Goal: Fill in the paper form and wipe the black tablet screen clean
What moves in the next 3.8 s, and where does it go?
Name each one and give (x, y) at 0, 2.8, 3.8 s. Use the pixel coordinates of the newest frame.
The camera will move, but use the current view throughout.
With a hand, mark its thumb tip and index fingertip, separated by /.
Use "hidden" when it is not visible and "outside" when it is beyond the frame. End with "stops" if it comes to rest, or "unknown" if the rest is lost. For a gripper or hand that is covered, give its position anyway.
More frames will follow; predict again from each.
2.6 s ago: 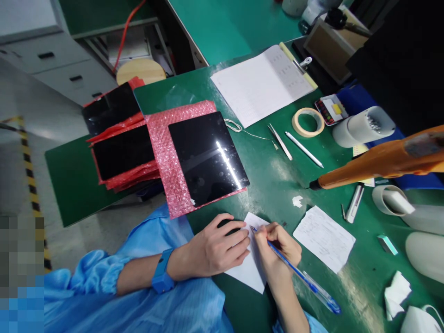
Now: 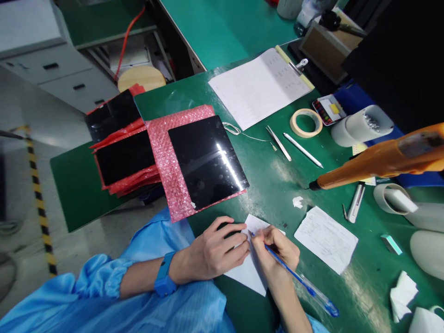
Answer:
blue ballpoint pen: (293, 274) (231, 283) (344, 279)
small white paper form: (251, 264) (239, 274) (328, 246)
black tablet screen: (208, 163) (208, 163) (199, 174)
pink bubble wrap sleeve: (169, 166) (157, 167) (173, 167)
left hand: (248, 244)/(246, 244) (149, 214)/(162, 195) (170, 180)/(174, 172)
right hand: (259, 229)/(267, 254) (219, 285)/(220, 264) (350, 258)/(353, 252)

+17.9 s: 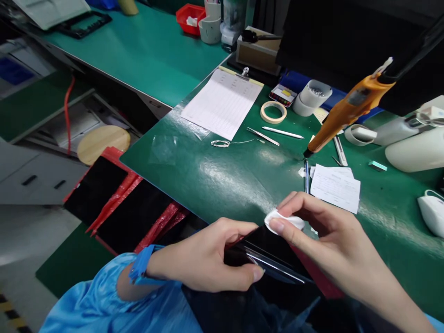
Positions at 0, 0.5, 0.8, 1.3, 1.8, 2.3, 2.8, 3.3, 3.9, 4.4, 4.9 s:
black tablet screen: (264, 291) (272, 293) (273, 292) (272, 292) (277, 294) (279, 295) (277, 295) (272, 292) (273, 287) (274, 289) (275, 291)
pink bubble wrap sleeve: (318, 276) (286, 228) (285, 228) (286, 228) hidden hidden hidden hidden hidden hidden hidden
white wiping cloth: (283, 221) (308, 247) (306, 246) (306, 247) (308, 249) (296, 237) (298, 240) (295, 242) (296, 238) (299, 240) (292, 237)
left hand: (263, 276)/(253, 266) (269, 277)/(261, 268) (272, 279)/(262, 270) (271, 281)/(256, 270) (275, 283)/(267, 272) (277, 282)/(261, 276) (274, 280)/(261, 273) (274, 275)/(263, 267) (275, 273)/(263, 265) (276, 275)/(263, 263) (274, 277)/(260, 266)
right hand: (268, 219)/(279, 227) (290, 237)/(308, 261) (292, 237)/(309, 260) (292, 240)/(309, 258) (290, 240)/(290, 258) (278, 223)/(306, 255) (277, 230)/(303, 257) (275, 229)/(296, 253) (281, 230)/(299, 254) (280, 238)/(273, 230) (277, 234)/(283, 247)

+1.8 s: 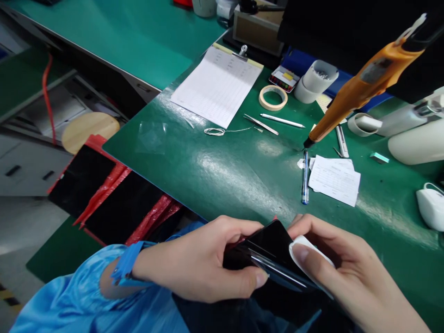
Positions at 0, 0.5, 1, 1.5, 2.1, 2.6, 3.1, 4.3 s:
black tablet screen: (271, 296) (273, 296) (270, 296) (265, 292) (266, 288) (267, 290) (269, 292) (288, 296)
white wiping cloth: (310, 253) (296, 238) (299, 242) (295, 243) (296, 238) (300, 241) (292, 238) (313, 221)
left hand: (268, 283)/(260, 272) (271, 282)/(253, 275) (268, 280)/(253, 272) (268, 274)/(256, 265) (269, 271)/(257, 263) (270, 275)/(256, 260) (268, 276)/(253, 264) (282, 287)/(270, 273)
right hand: (287, 237)/(286, 255) (275, 219)/(304, 252) (273, 226)/(300, 254) (271, 225)/(293, 249) (278, 226)/(296, 250) (276, 233)/(269, 225) (272, 230)/(279, 243) (282, 213)/(306, 251)

